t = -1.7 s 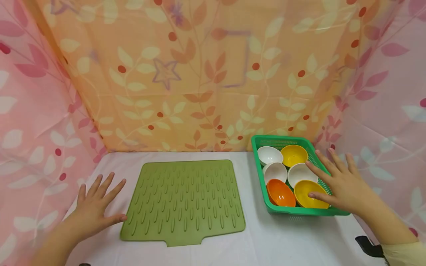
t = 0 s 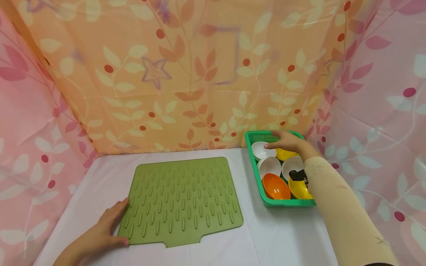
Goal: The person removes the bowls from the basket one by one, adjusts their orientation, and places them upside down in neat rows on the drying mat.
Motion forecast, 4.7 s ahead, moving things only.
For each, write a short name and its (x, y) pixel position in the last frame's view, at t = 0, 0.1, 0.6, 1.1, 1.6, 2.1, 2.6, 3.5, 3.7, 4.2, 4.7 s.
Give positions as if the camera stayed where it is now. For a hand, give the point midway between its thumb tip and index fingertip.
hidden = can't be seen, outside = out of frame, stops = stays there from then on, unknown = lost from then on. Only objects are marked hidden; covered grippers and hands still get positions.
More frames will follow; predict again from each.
white bowl: (263, 151) (263, 151) (263, 151) (261, 150) (261, 150) (261, 148) (263, 137) (240, 170) (230, 184) (217, 197) (215, 199)
right hand: (268, 139) (266, 141) (262, 148) (261, 150) (260, 151) (263, 150) (264, 139) (239, 172) (229, 186) (215, 199) (215, 201)

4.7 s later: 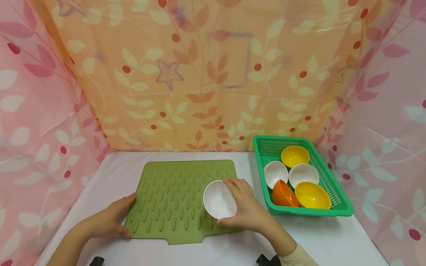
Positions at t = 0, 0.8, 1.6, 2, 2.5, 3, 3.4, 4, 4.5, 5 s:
white bowl: (220, 200) (218, 202) (212, 207) (208, 210) (206, 211) (199, 197) (203, 202) (207, 205) stops
left hand: (132, 215) (178, 204) (191, 206) (193, 208) (194, 210) (189, 202) (192, 210) (194, 210) (193, 206) (194, 207)
right hand: (219, 202) (217, 204) (210, 210) (207, 213) (205, 214) (211, 198) (212, 200) (210, 205) stops

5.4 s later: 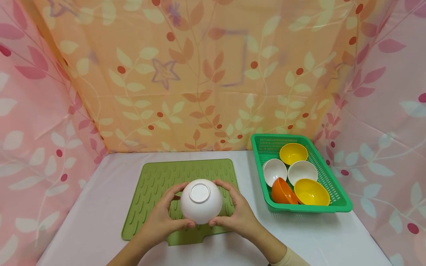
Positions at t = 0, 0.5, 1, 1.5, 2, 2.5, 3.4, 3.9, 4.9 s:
white bowl: (201, 201) (196, 197) (179, 183) (167, 175) (162, 172) stops
left hand: (191, 206) (186, 201) (171, 186) (160, 177) (154, 174) (152, 175) (153, 177) stops
right hand: (211, 203) (204, 200) (188, 185) (175, 174) (168, 172) (164, 173) (165, 175) (163, 172) (220, 139)

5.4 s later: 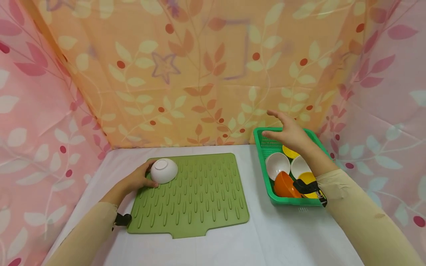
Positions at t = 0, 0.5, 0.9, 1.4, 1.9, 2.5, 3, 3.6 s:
yellow bowl: (292, 151) (292, 151) (292, 151) (294, 147) (292, 147) (289, 148) (286, 140) (280, 127)
right hand: (265, 122) (291, 129) (294, 137) (294, 143) (294, 149) (292, 152) (290, 141) (282, 126)

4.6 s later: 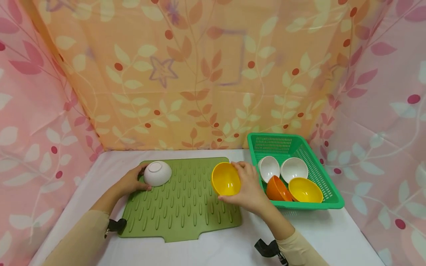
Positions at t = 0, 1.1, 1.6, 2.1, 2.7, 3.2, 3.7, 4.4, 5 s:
yellow bowl: (226, 180) (213, 195) (214, 194) (214, 192) (214, 197) (210, 201) (210, 200) (204, 198) (204, 196)
left hand: (150, 177) (166, 174) (188, 191) (193, 196) (195, 202) (196, 203) (196, 204) (193, 200) (192, 203)
right hand: (224, 181) (211, 196) (211, 195) (211, 194) (211, 199) (208, 203) (207, 203) (206, 199) (212, 194)

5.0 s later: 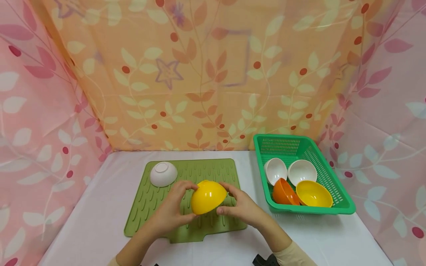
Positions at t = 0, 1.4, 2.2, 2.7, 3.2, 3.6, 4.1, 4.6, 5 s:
yellow bowl: (208, 197) (209, 197) (204, 193) (204, 195) (202, 191) (197, 176) (195, 169) stops
left hand: (197, 204) (200, 200) (195, 196) (195, 198) (192, 195) (188, 180) (187, 171) stops
right hand: (216, 196) (215, 195) (213, 196) (213, 198) (209, 192) (204, 178) (201, 170) stops

